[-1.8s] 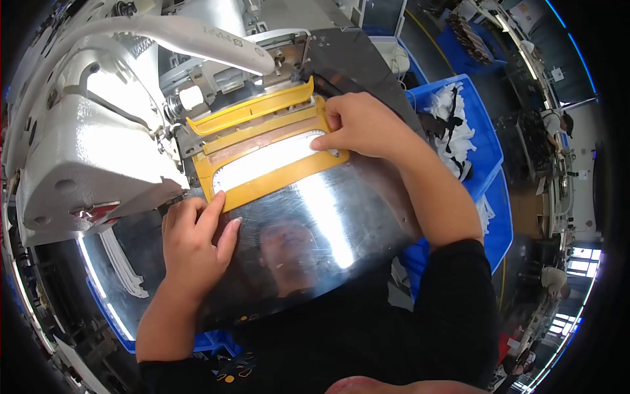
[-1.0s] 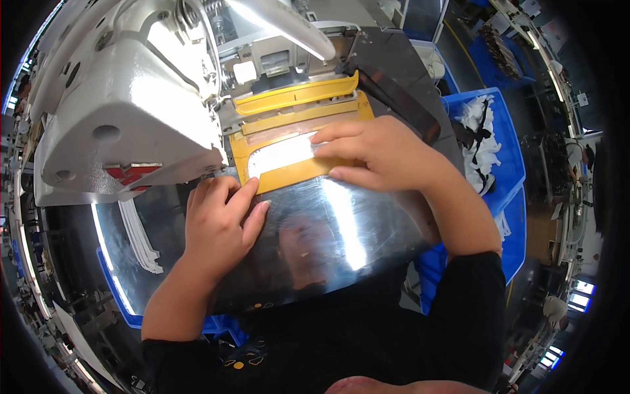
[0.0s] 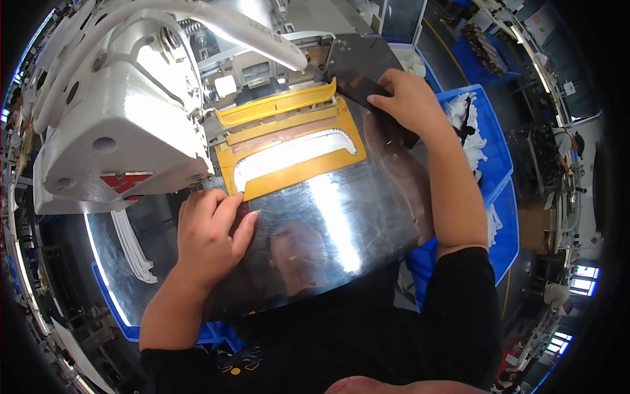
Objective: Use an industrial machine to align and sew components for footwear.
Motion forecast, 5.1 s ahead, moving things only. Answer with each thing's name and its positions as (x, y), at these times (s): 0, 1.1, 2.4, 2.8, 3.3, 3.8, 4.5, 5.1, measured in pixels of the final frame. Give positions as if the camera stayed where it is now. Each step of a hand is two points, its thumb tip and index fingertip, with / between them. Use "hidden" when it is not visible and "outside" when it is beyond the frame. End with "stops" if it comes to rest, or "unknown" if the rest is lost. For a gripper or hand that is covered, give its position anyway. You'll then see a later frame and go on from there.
bunch of white fabric pieces: hidden hidden hidden (480, 142) (511, 86) (263, 208) (284, 218) (284, 225)
left hand: (251, 217)/(239, 198) (237, 221)/(228, 202) (240, 216)/(234, 200) (245, 216)/(240, 200) (252, 222)/(249, 208) (200, 214)/(224, 188) (248, 230)/(242, 217) (250, 229)/(242, 228)
right hand: (374, 98)/(386, 86) (454, 98)/(454, 100) (457, 145)/(457, 150) (478, 143)/(481, 147) (510, 106)/(507, 100) (316, 219)/(318, 214) (321, 228)/(301, 201) (314, 237)/(281, 203)

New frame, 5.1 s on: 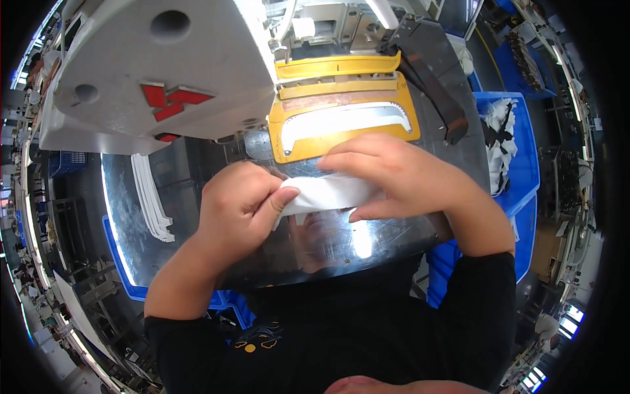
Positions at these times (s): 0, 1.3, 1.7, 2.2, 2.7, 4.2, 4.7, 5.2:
bunch of white fabric pieces: (328, 193) (348, 192) (348, 192) (348, 192) (348, 192) (348, 192) (366, 209) (364, 213)
left hand: (293, 192)/(283, 190) (272, 162)/(276, 142) (281, 172)/(283, 153) (269, 167)/(282, 152) (277, 171)/(288, 149) (276, 187)/(276, 155) (308, 236)/(310, 206) (311, 232)/(310, 198)
right hand: (356, 211)/(329, 168) (383, 113)/(386, 119) (384, 113)/(389, 117) (386, 112)/(397, 118) (389, 115)/(403, 120) (421, 88)/(422, 73) (428, 78)/(431, 74) (435, 74)/(440, 71)

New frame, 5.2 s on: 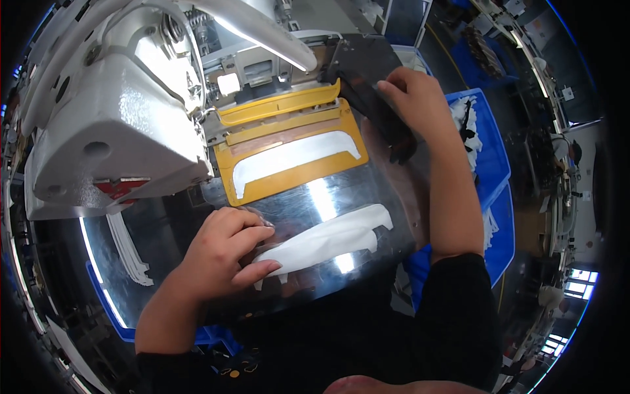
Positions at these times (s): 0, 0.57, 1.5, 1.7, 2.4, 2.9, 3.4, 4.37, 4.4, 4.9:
dark striped fabric piece: (380, 110) (381, 101) (284, 159) (284, 159) (282, 159) (282, 159) (284, 159) (297, 153) (296, 153) (293, 157)
left hand: (275, 266)/(270, 234) (275, 260)/(266, 230) (246, 218)/(236, 193) (251, 223)/(245, 190) (253, 227)/(247, 192) (253, 226)/(244, 192) (252, 224)/(244, 189) (262, 227)/(244, 176) (260, 229)/(242, 177) (258, 234)/(236, 181)
right hand: (382, 91)/(388, 86) (387, 88)/(392, 81) (292, 152)/(295, 146) (291, 149)/(296, 144) (290, 149)/(296, 146) (288, 150)/(298, 145) (291, 148)/(308, 145) (324, 141)/(342, 137) (327, 142)/(345, 138) (334, 143)/(350, 141)

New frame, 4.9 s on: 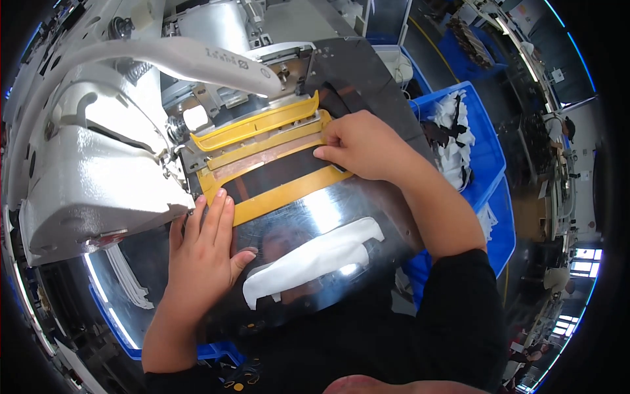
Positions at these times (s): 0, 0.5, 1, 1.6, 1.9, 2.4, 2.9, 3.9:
yellow hinged sewing template: (268, 156) (268, 156) (268, 156) (273, 154) (274, 156) (277, 173) (232, 188) (233, 190)
left hand: (250, 253)/(223, 203) (249, 253)/(221, 202) (245, 264)/(221, 212) (238, 252)/(230, 222) (241, 249)/(238, 222) (248, 251)/(243, 225) (255, 253)/(237, 213) (259, 267)/(234, 216)
right hand: (318, 156)/(335, 152) (352, 169)/(351, 161) (368, 174)/(347, 171) (338, 137)/(339, 132) (329, 99)/(337, 106) (324, 181)/(322, 168) (310, 215)/(291, 193) (302, 220)/(287, 201)

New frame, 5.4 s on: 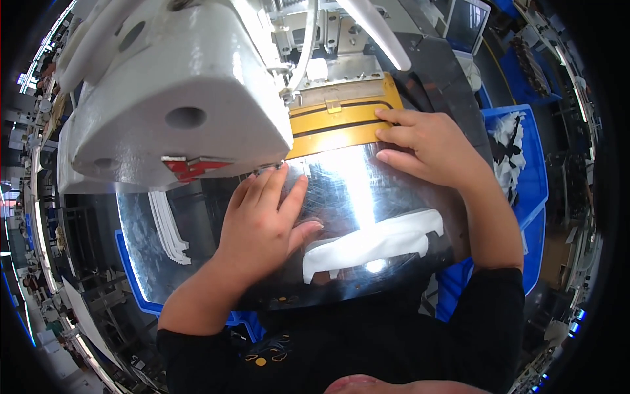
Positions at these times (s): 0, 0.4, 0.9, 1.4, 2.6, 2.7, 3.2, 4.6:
yellow hinged sewing template: (333, 124) (331, 122) (331, 127) (326, 135) (287, 156) (284, 159) (204, 181) (232, 177)
left hand: (312, 225)/(301, 179) (303, 211)/(280, 164) (301, 209)/(277, 164) (302, 211)/(278, 166) (298, 210)/(268, 161) (298, 210)/(267, 161) (296, 209)/(255, 159) (294, 210)/(255, 163)
right hand: (383, 157)/(384, 138) (383, 156)/(383, 138) (382, 158)/(382, 142) (378, 168)/(377, 151) (366, 188)/(342, 162) (366, 188)/(342, 162) unknown

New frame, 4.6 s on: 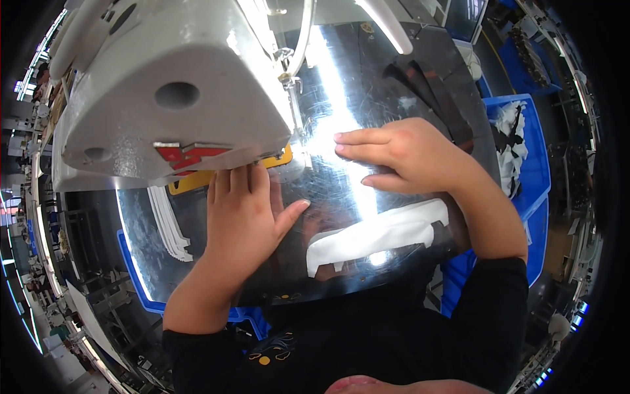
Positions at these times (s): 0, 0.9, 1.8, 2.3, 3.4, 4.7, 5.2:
yellow hinged sewing template: (231, 171) (271, 165) (291, 155) (346, 143) (352, 123) stops
dark striped fabric piece: hidden hidden hidden hidden (351, 140) (97, 257) hidden
left hand: (296, 202)/(254, 155) (308, 213)/(289, 170) (307, 213)/(295, 171) (306, 213)/(296, 174) (303, 205)/(289, 175) (109, 298)/(111, 293) (177, 234)/(171, 239)
right hand: (369, 180)/(343, 153) (371, 176)/(358, 156) (369, 169)/(375, 154) (382, 142)/(394, 129) (380, 171)/(400, 161) (404, 134)/(397, 119) (393, 149)/(384, 129)

